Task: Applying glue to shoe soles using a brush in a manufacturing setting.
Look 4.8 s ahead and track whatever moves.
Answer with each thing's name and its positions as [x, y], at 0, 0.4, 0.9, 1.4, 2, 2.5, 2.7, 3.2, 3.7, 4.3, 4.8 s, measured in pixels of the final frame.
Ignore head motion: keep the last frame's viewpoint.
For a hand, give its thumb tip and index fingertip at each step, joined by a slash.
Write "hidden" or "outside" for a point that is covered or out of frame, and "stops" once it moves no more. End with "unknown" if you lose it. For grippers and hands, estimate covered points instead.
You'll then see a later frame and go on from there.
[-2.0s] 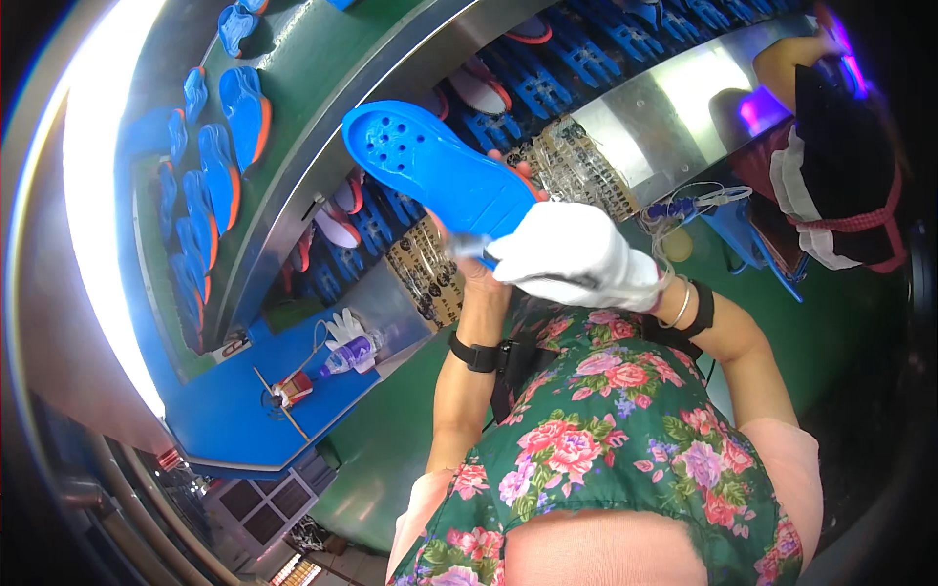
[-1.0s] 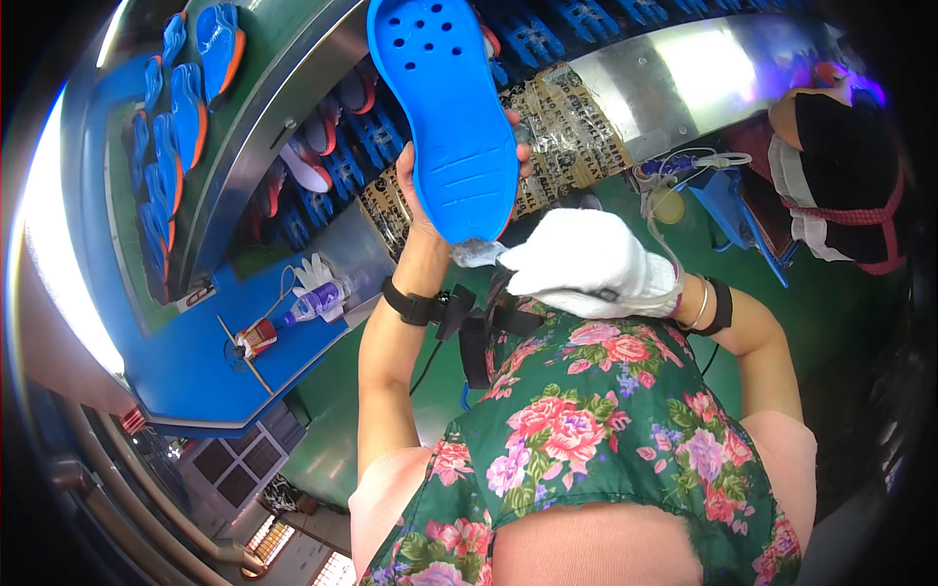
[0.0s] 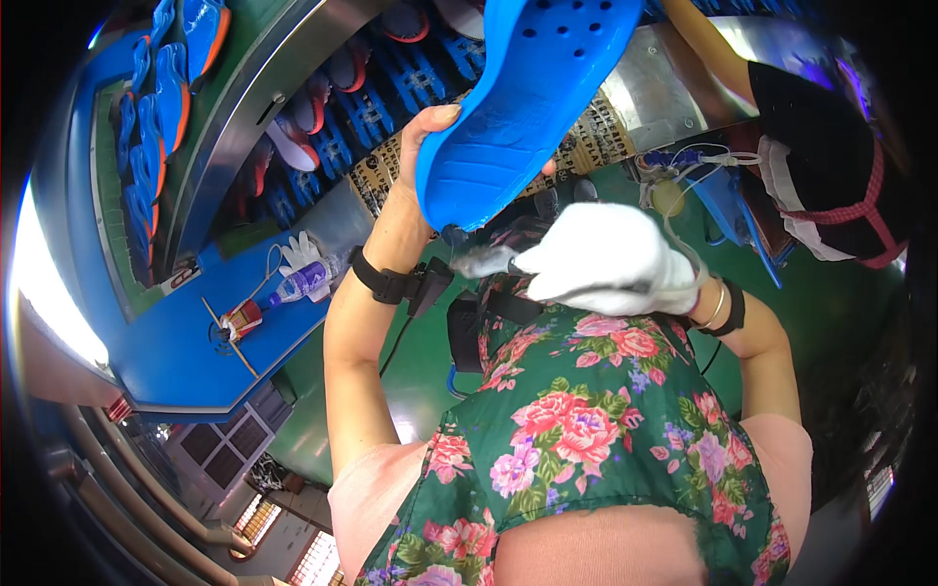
blue shoe sole with orange trim: [513, 103] [485, 87] [452, 78] [436, 99] [215, 18] [223, 5] outside outside outside [211, 3] [193, 14]
glue brush with feed tube: [513, 261] [514, 249] [522, 210] [500, 130] [565, 138] [580, 150] [580, 151] [588, 155] stops
left hand: [436, 99]/[536, 93] [414, 85]/[531, 70] [409, 103]/[500, 82] [384, 137]/[479, 104] [205, 41]/outside [258, 22]/[219, 46] [261, 7]/[208, 30] [260, 29]/[258, 2] [257, 19]/[254, 3] [236, 36]/[220, 26] [162, 65]/[205, 23]
right hand: [557, 289]/[537, 283] [541, 259]/[531, 250] [536, 210]/[524, 191] [527, 149]/[506, 130] [569, 145]/[562, 132] [583, 156]/[579, 142] [580, 156]/[575, 143] [593, 161]/[588, 149] stops

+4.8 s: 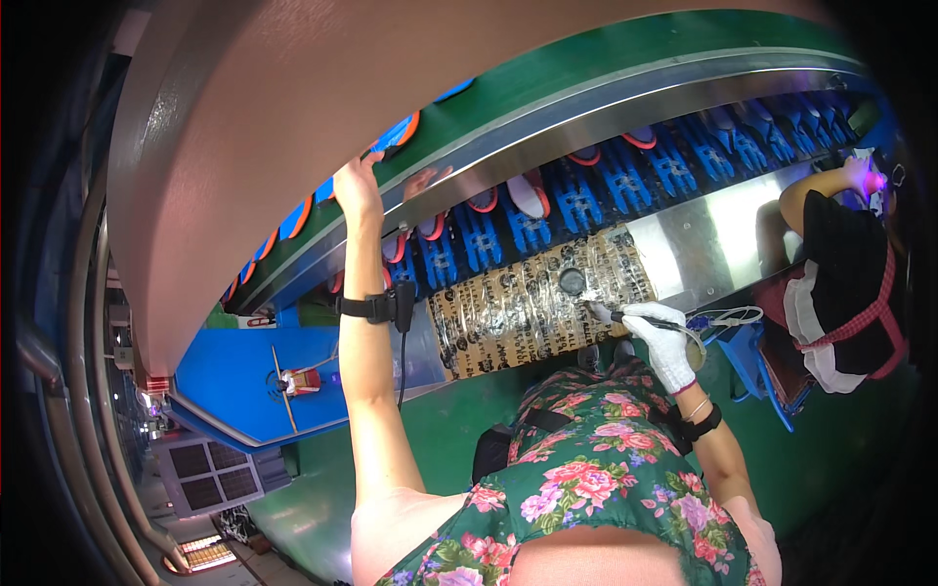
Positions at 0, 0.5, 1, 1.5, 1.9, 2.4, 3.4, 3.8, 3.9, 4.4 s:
blue shoe sole with orange trim: [454, 89] [454, 89] [454, 89] [454, 89] [491, 78] [474, 174] [572, 301] [570, 273] [563, 305] [555, 297]
glue brush with feed tube: [624, 318] [628, 320] [630, 319] [634, 315] [649, 324] [644, 306] [594, 275] [558, 289] [568, 292] [577, 274]
left hand: [328, 141]/[365, 123] [474, 84]/[442, 64] [463, 84]/[437, 74] [412, 74]/[397, 79] [420, 80]/[365, 59] [445, 166]/[464, 158] [499, 275]/[562, 247] [512, 288]/[567, 259] [507, 290]/[564, 261] [493, 282]/[546, 250]
right hand: [629, 322]/[627, 313] [632, 324]/[631, 315] [633, 323]/[632, 313] [636, 320]/[635, 309] [637, 324]/[638, 313] [651, 312]/[648, 299] [598, 296]/[594, 270] [579, 308]/[567, 287] [590, 301]/[583, 281] [580, 310]/[573, 291]

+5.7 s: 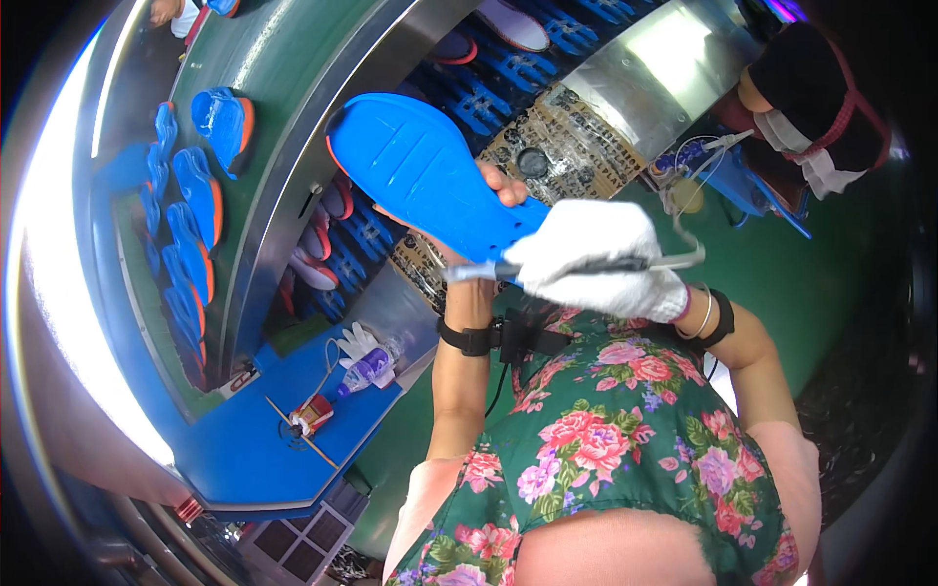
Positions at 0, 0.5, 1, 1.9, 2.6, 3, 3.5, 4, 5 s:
blue shoe sole with orange trim: [437, 188] [439, 170] [454, 144] [476, 169] [502, 172] [509, 189] [500, 185] [455, 155] [445, 146]
glue brush with feed tube: [525, 270] [545, 226] [536, 257] [561, 233] [560, 200] [518, 125] [522, 136] [505, 199] [541, 250]
left hand: [380, 215]/[476, 168] [364, 200]/[453, 127] [363, 161]/[475, 107] [412, 152]/[505, 135] [426, 222]/[500, 170] [481, 217]/[529, 175] [479, 214]/[520, 177] [430, 198]/[492, 130] [402, 185]/[488, 117]
right hand: [540, 283]/[526, 270] [558, 268]/[545, 252] [558, 288]/[541, 278] [572, 241]/[563, 228] [573, 219]/[563, 205] [554, 174]/[529, 149] [552, 189]/[524, 167] [529, 232]/[507, 208] [559, 261]/[550, 253]

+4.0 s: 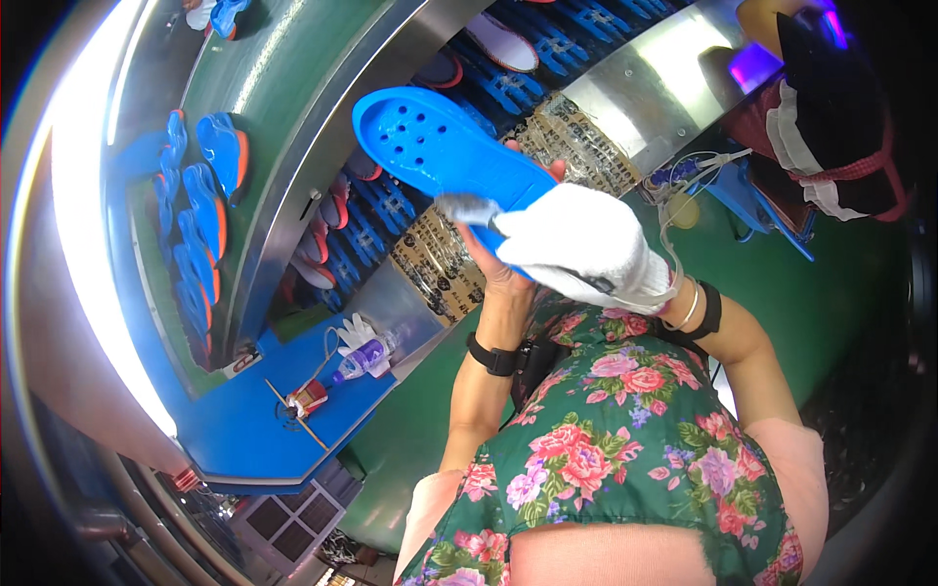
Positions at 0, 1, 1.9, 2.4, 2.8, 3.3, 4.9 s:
blue shoe sole with orange trim: [462, 173] [452, 164] [500, 151] [462, 143] [478, 149] [442, 200] [223, 127]
glue brush with feed tube: [506, 224] [537, 273] [545, 279] [519, 244] [565, 230] [552, 182] [606, 175]
left hand: [435, 211]/[499, 145] [409, 199]/[496, 134] [436, 164]/[523, 141] [404, 173]/[495, 115] [432, 184]/[505, 146] [404, 254]/[485, 190] [273, 99]/[275, 107]
right hand: [526, 256]/[507, 234] [553, 283]/[545, 276] [573, 297]/[549, 294] [548, 276]/[533, 267] [566, 236]/[557, 224] [573, 180]/[561, 165] [615, 178]/[605, 162]

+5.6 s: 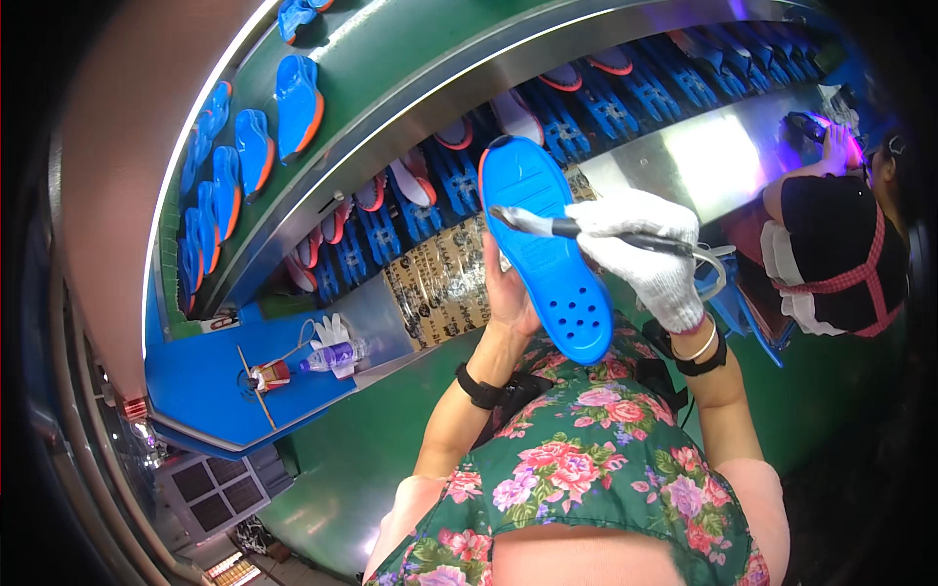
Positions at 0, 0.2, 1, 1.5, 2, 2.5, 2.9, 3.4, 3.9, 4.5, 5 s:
blue shoe sole with orange trim: [545, 252] [546, 252] [545, 252] [534, 237] [526, 214] [476, 219] [463, 212] [502, 204] [527, 217] [516, 244] [516, 237]
glue brush with feed tube: [579, 230] [570, 201] [562, 241] [574, 226] [564, 265] [559, 267] [560, 267] [559, 287] [538, 317] [570, 241] [570, 265]
left hand: [473, 237]/[545, 215] [472, 239]/[542, 206] [482, 237]/[545, 204] [467, 226]/[523, 192] [448, 222]/[551, 196] [410, 237]/[509, 197] [394, 236]/[489, 190] [424, 191]/[528, 176] [467, 176]/[538, 200] [497, 227]/[539, 217] [462, 259]/[520, 234]
right hand: [585, 244]/[581, 227] [581, 234]/[579, 209] [582, 267]/[573, 244] [592, 263]/[581, 241] [580, 291]/[573, 281] [569, 288]/[565, 278] [566, 283]/[566, 276] [573, 321]/[558, 308] [557, 341]/[543, 333] [570, 253]/[566, 238] [569, 280]/[566, 265]

